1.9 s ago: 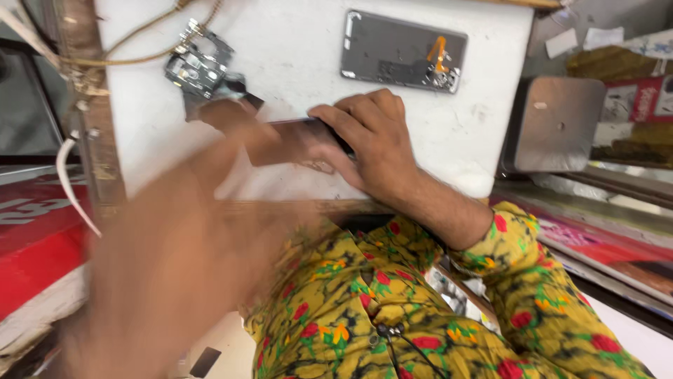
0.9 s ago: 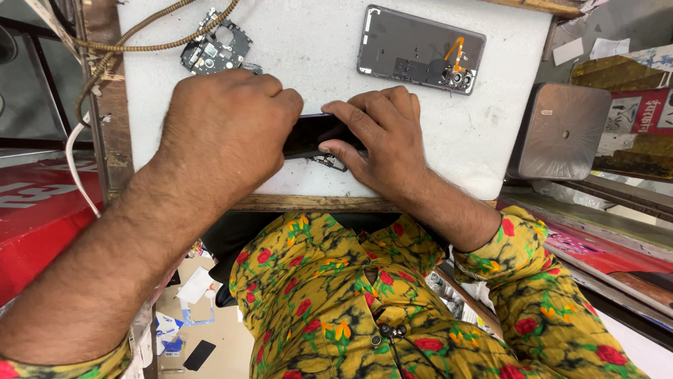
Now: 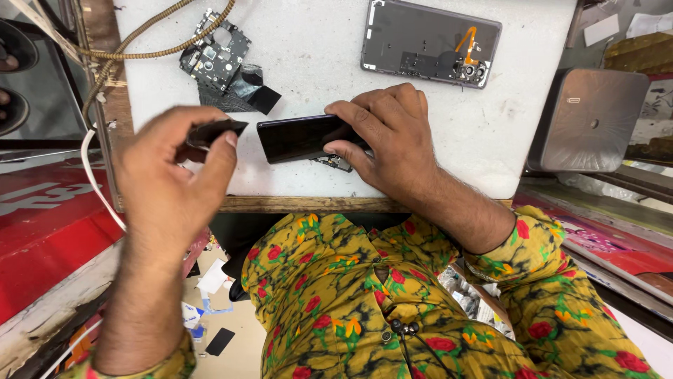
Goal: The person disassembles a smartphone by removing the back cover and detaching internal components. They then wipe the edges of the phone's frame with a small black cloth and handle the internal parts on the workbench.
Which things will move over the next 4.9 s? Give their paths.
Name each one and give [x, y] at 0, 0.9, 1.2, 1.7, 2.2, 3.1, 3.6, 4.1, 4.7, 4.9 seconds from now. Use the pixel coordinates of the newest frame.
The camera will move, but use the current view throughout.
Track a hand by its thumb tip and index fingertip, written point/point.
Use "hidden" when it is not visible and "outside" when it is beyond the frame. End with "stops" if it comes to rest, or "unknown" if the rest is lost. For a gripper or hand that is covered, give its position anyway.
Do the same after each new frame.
purple-edged smartphone frame with black screen: [316, 138] [316, 134] [318, 133] [318, 132] [318, 133] [319, 133] [319, 136] [320, 135] [321, 131] [329, 129]
small black cloth: [216, 133] [236, 135] [238, 132] [247, 113] [243, 128] [256, 123] [294, 115] [245, 122] [262, 114] [241, 119]
left hand: [229, 131]/[221, 118] [253, 124]/[244, 120] [260, 117]/[253, 119] [276, 104]/[262, 87] [260, 123]/[251, 117] [261, 123]/[256, 120] [290, 121]/[282, 113] [258, 123]/[254, 111] [260, 118]/[257, 111] [274, 108]/[261, 105]
right hand: [328, 150]/[334, 109] [326, 149]/[332, 105] [326, 150]/[333, 104] [326, 149]/[334, 104] [328, 150]/[352, 110] [330, 149]/[366, 127] [328, 152]/[368, 129] [328, 149]/[368, 129] [331, 145]/[370, 125] [337, 138]/[380, 109]

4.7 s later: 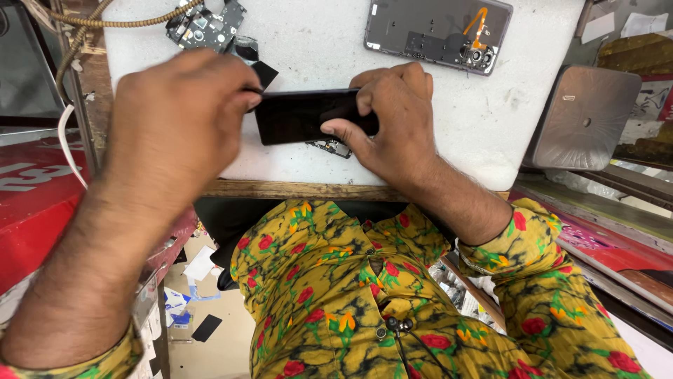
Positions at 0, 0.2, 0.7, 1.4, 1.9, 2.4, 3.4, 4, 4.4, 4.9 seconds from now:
purple-edged smartphone frame with black screen: [316, 115] [324, 113] [359, 117] [430, 126] [429, 133] [443, 140] [442, 138] [464, 96] [425, 106] [417, 105]
small black cloth: [251, 94] [228, 98] [432, 27] [373, 198] hidden hidden [362, 168] [390, 152] [413, 139] [403, 125]
left hand: [250, 98]/[246, 90] [264, 87]/[250, 83] [446, 40]/[431, 16] [370, 181]/[374, 165] [401, 191]/[399, 171] [380, 176]/[380, 171] [339, 183]/[351, 151] [438, 189]/[476, 141] [394, 160]/[406, 111] [391, 141]/[395, 106]
right hand: [325, 130]/[367, 110] [332, 123]/[378, 93] [366, 137]/[413, 107] [385, 160]/[451, 132] [413, 168]/[465, 144] [442, 178]/[496, 152] [463, 188]/[504, 144] [418, 178]/[506, 103] [375, 157]/[484, 84] [362, 150]/[475, 81]

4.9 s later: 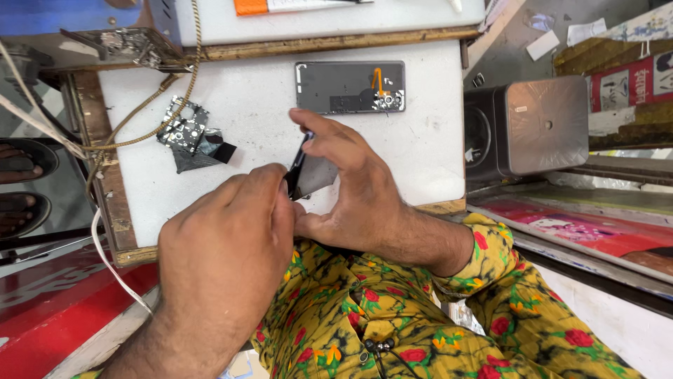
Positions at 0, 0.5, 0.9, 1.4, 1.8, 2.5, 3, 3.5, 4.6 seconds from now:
purple-edged smartphone frame with black screen: [300, 165] [299, 160] [301, 161] [308, 160] [306, 163] [304, 167] [313, 162] [310, 163] [318, 151]
small black cloth: [289, 181] hidden hidden hidden hidden [289, 141] [298, 180] hidden hidden
left hand: [284, 194]/[279, 171] [294, 177]/[282, 175] [289, 191]/[280, 172] [298, 165]/[289, 164] [303, 162]/[299, 151] [287, 147]/[279, 136] [304, 186]/[294, 173] [300, 199]/[284, 191] [312, 148]/[301, 146]
right hand: [282, 203]/[315, 145] [279, 210]/[310, 145] [277, 217]/[310, 147] [276, 198]/[318, 139] [279, 207]/[316, 144] [294, 204]/[329, 132] [290, 207]/[337, 156] [287, 218]/[335, 160] [283, 207]/[342, 154]

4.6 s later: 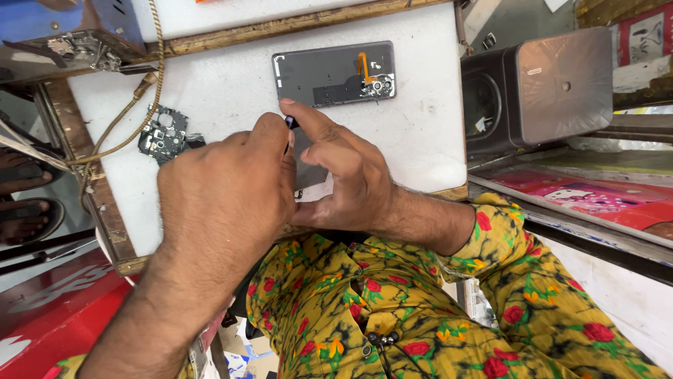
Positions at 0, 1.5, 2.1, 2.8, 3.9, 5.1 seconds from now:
purple-edged smartphone frame with black screen: [291, 149] [296, 157] [294, 167] [306, 180] [302, 185] [285, 174]
small black cloth: hidden [276, 178] [259, 176] [279, 163] [290, 162] [256, 167]
left hand: [285, 146]/[272, 145] [290, 171]/[271, 176] [270, 158]/[261, 163] [264, 174]/[268, 147] [278, 193]/[290, 174] [275, 174]/[258, 135]
right hand: [262, 210]/[314, 152] [294, 218]/[328, 158] [290, 198]/[299, 190] [306, 224]/[312, 199] [300, 233]/[315, 213] [270, 218]/[282, 202]

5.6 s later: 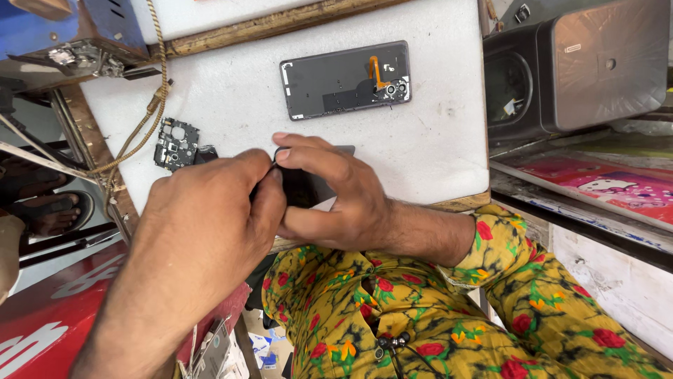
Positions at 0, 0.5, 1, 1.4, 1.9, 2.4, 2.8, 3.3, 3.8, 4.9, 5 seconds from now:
purple-edged smartphone frame with black screen: [297, 187] [301, 181] [308, 180] [305, 185] [305, 182] [297, 180] [280, 190] stops
small black cloth: [263, 181] [271, 175] [279, 170] [277, 165] [273, 176] [250, 161] [210, 217] [247, 208] [239, 211] hidden hidden
left hand: [277, 183]/[262, 189] [276, 176]/[258, 197] [291, 151]/[271, 162] [280, 173]/[262, 157] [281, 177]/[265, 171] [265, 166]/[247, 165] [229, 205]/[221, 197] [230, 218]/[236, 205] [231, 211]/[235, 201] [237, 208]/[241, 200] [242, 207]/[246, 204]
right hand: [271, 229]/[277, 213] [286, 217]/[287, 139] [286, 213]/[294, 133] [285, 217]/[291, 140] [284, 216]/[289, 143] [301, 210]/[295, 133] [310, 200]/[271, 171] [308, 196]/[270, 181] [292, 194]/[273, 182] [299, 193]/[271, 182] [293, 193]/[274, 180]

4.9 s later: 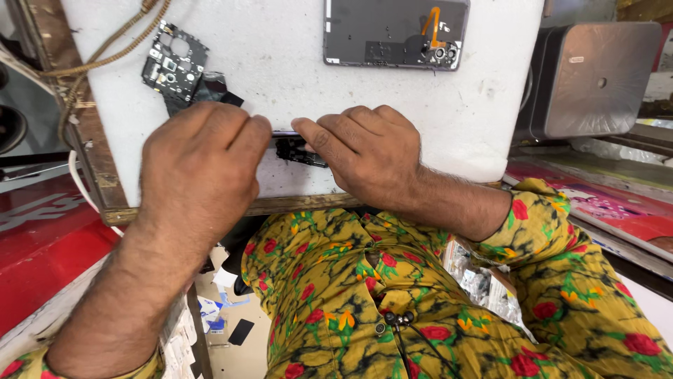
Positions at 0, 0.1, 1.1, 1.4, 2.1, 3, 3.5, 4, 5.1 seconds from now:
small black cloth: hidden hidden hidden [259, 142] hidden [253, 141] [232, 154] [235, 160] hidden
left hand: [249, 144]/[259, 134] [255, 143]/[263, 140] [265, 144]/[263, 138] [238, 145]/[247, 135] [259, 144]/[258, 146] [248, 138]/[241, 133] [232, 148]/[232, 143] [238, 155]/[233, 146] [249, 150]/[251, 142]
right hand: [323, 141]/[298, 120] [316, 139]/[301, 118] [314, 140]/[301, 118] [308, 145]/[306, 121] [311, 148]/[306, 126] [306, 150]/[303, 125] stops

